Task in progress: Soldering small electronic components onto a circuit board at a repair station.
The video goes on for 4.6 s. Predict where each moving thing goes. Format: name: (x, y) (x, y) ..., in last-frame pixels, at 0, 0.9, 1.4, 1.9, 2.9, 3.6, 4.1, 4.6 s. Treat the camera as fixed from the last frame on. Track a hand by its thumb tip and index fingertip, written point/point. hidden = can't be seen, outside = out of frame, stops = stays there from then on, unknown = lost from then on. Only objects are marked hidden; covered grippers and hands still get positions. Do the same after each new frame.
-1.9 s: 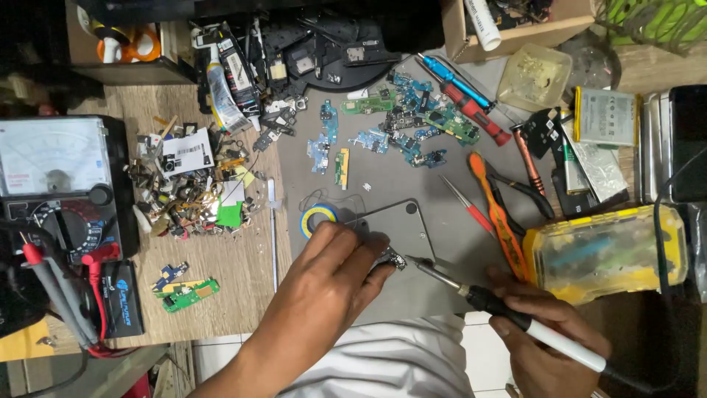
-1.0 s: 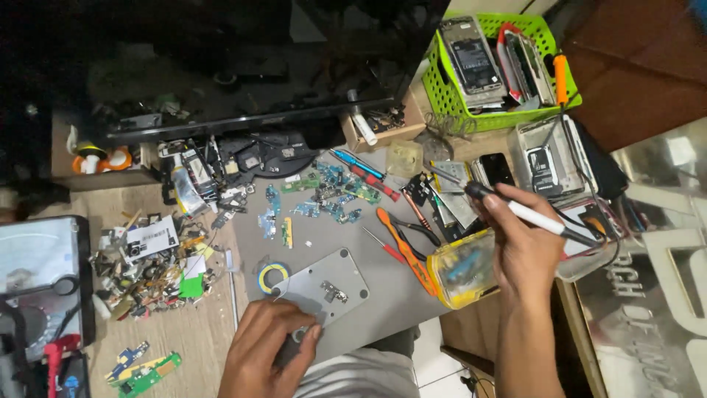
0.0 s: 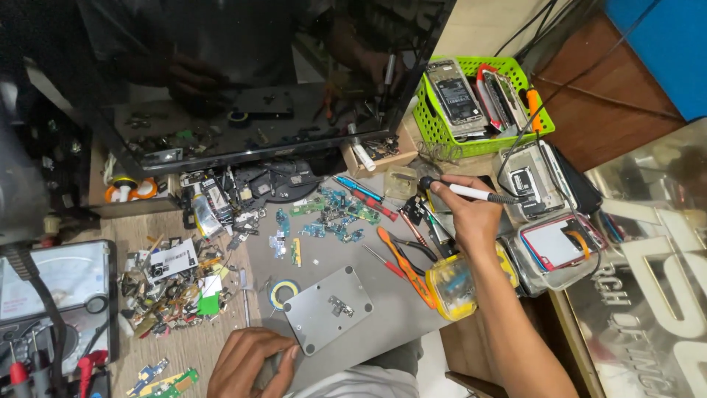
white and black soldering iron: (447, 187) (506, 170) (511, 175) (642, 194) (487, 180) (486, 188) stops
left hand: (293, 348)/(294, 345) (278, 343)/(275, 335) (302, 338)/(304, 329) (381, 271)/(387, 264) (256, 334)/(261, 319) (247, 331)/(255, 315) (248, 320)/(259, 309) (323, 332)/(314, 310)
right hand: (435, 184)/(443, 181) (494, 162)/(497, 160) (498, 169)/(506, 161) (646, 189)/(635, 191) (474, 173)/(483, 170) (469, 191)/(478, 177) (478, 181)/(488, 177) (478, 176)/(485, 178)

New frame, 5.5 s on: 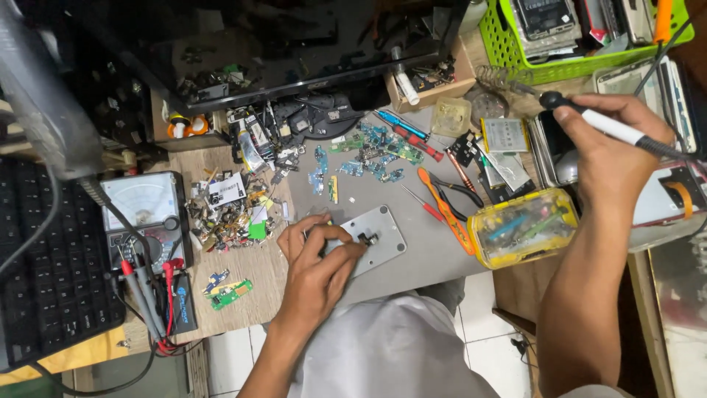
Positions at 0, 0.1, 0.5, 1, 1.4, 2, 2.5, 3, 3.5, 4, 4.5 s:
left hand: (359, 252)/(364, 252) (351, 254)/(358, 256) (353, 254)/(349, 242) (346, 243)/(347, 234) (346, 241)/(349, 232) (344, 239)/(350, 230) (363, 238)/(360, 232) stops
right hand: (561, 106)/(578, 96) (565, 105)/(583, 97) (567, 101)/(583, 96) (556, 104)/(574, 93) (557, 106)/(575, 93) (567, 101)/(580, 90) (567, 88)/(575, 90) (579, 83)/(581, 92) (565, 93)/(580, 89) (550, 116)/(566, 102) (549, 109)/(564, 98)

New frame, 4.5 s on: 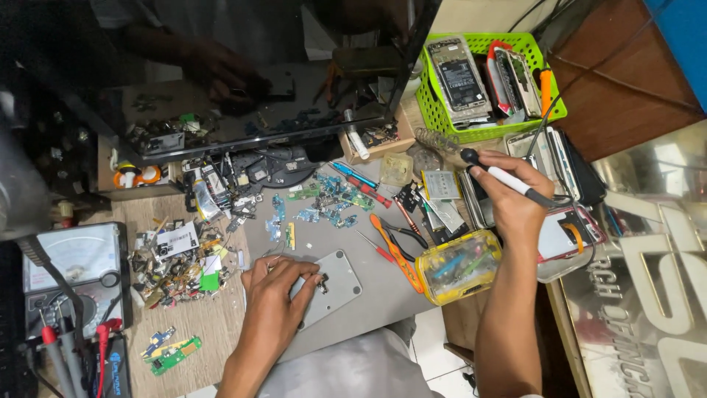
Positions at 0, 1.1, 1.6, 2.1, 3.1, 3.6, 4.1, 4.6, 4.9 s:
white and black soldering iron: (488, 169) (498, 167) (513, 225) (409, 290) (392, 297) stops
small black circuit board: (321, 282) (321, 283) (308, 276) (306, 291) stops
left hand: (319, 280)/(318, 273) (317, 280)/(317, 274) (305, 274)/(306, 266) (304, 287)/(307, 273) stops
right hand: (473, 168)/(483, 161) (489, 149)/(491, 155) (506, 227)/(511, 220) (405, 297)/(401, 273) (380, 305)/(380, 287) (377, 306)/(379, 290) (376, 305)/(378, 293) stops

